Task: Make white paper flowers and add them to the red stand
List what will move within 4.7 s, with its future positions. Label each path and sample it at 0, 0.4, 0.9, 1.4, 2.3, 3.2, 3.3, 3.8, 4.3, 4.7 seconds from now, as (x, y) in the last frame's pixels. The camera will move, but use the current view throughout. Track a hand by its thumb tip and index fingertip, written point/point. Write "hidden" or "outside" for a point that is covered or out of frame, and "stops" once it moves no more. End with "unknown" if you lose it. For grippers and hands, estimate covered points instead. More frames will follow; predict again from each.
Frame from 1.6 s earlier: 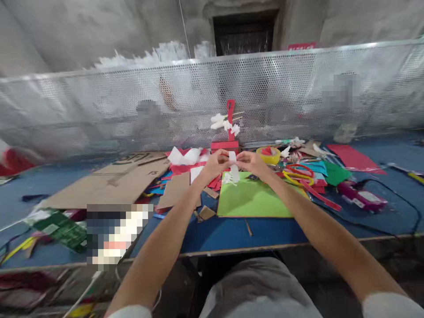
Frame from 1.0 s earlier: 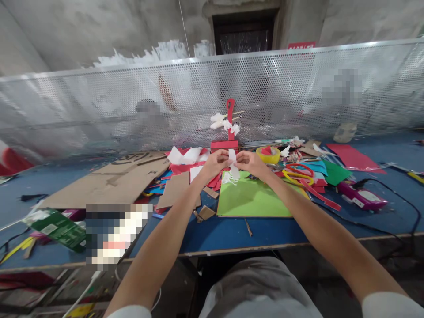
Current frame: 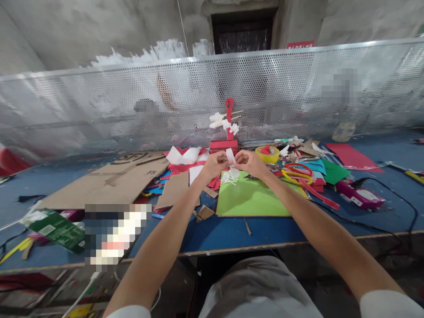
white paper strip twisted into a flower piece: (231, 159) (233, 160) (233, 163) (235, 164) (236, 167) (232, 160) (233, 159) (235, 167) stops
left hand: (235, 163)/(233, 160) (234, 162)/(229, 158) (234, 163)/(230, 157) (234, 162)/(231, 156) (232, 164)/(231, 156) (231, 159)/(229, 150) (229, 160)/(229, 151) (239, 169)/(239, 162) (233, 170)/(236, 163) (233, 168)/(233, 170)

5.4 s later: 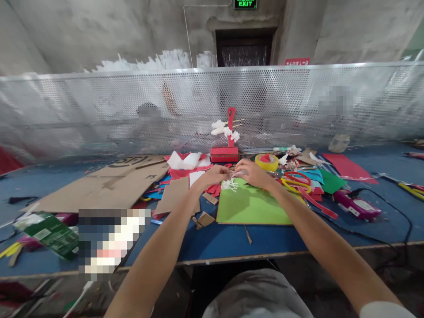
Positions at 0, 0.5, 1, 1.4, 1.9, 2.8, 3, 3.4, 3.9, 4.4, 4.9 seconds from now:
white paper strip twisted into a flower piece: (235, 174) (238, 169) (241, 164) (241, 165) (232, 171) (232, 173) (232, 173) (233, 170) stops
left hand: (233, 177)/(232, 179) (236, 178)/(235, 178) (239, 175)/(241, 171) (237, 173)/(239, 171) (233, 167)/(229, 165) (232, 166)/(230, 165) (231, 166)/(230, 165) (231, 168)/(232, 165) (232, 170)/(232, 171) (236, 172)/(233, 173) (237, 170)/(232, 172)
right hand: (235, 175)/(233, 175) (237, 170)/(237, 170) (238, 167)/(238, 165) (239, 170)/(237, 166) (235, 174)/(234, 168) (237, 177)/(234, 172) (235, 173)/(232, 172) (235, 172)/(236, 173) (236, 172)/(236, 172) (233, 175)/(232, 174) (234, 172)/(232, 170)

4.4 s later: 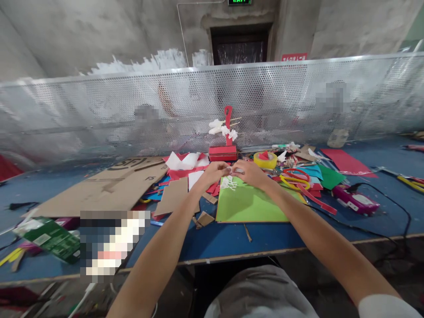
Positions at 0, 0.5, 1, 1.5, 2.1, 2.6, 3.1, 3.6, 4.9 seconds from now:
right hand: (231, 173)/(231, 173) (232, 171)/(230, 169) (233, 167)/(232, 167) (234, 166)/(234, 167) (235, 163)/(237, 170) (234, 164)/(236, 172) (236, 168)/(235, 173) (233, 171)/(233, 170) (235, 165)/(238, 172)

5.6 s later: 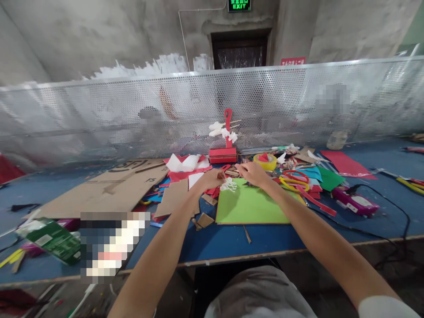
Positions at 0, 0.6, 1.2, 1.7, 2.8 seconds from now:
white paper sheet: (194, 180) (194, 180) (199, 185) (199, 182) (206, 165)
left hand: (225, 181)/(224, 180) (225, 182)/(224, 181) (203, 174)/(202, 172) (198, 183)/(198, 175) (203, 163)/(199, 151)
right hand: (235, 165)/(242, 177) (235, 167)/(242, 177) (235, 167)/(242, 177) (236, 167)/(243, 176) (290, 182)/(280, 175)

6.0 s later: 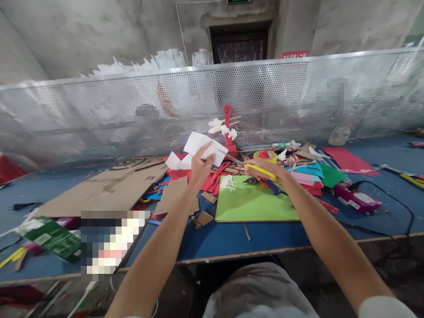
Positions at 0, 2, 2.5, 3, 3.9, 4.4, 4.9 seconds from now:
white paper sheet: (206, 148) (211, 149) (213, 152) (223, 158) (224, 165) (226, 166) (227, 166)
yellow-handled scissors: (252, 169) (250, 168) (253, 167) (262, 167) (259, 171) (257, 170) (255, 171)
left hand: (217, 153)/(212, 143) (221, 156)/(217, 144) (213, 151)/(210, 141) (213, 158)/(210, 153) (219, 162)/(220, 157) (223, 163)/(224, 157) (224, 164)/(226, 158)
right hand: (244, 168)/(247, 170) (241, 166)/(240, 171) (243, 167)/(242, 169) (254, 170)/(253, 171) (253, 177)/(250, 176) (250, 176)/(247, 174) (249, 176)/(248, 176)

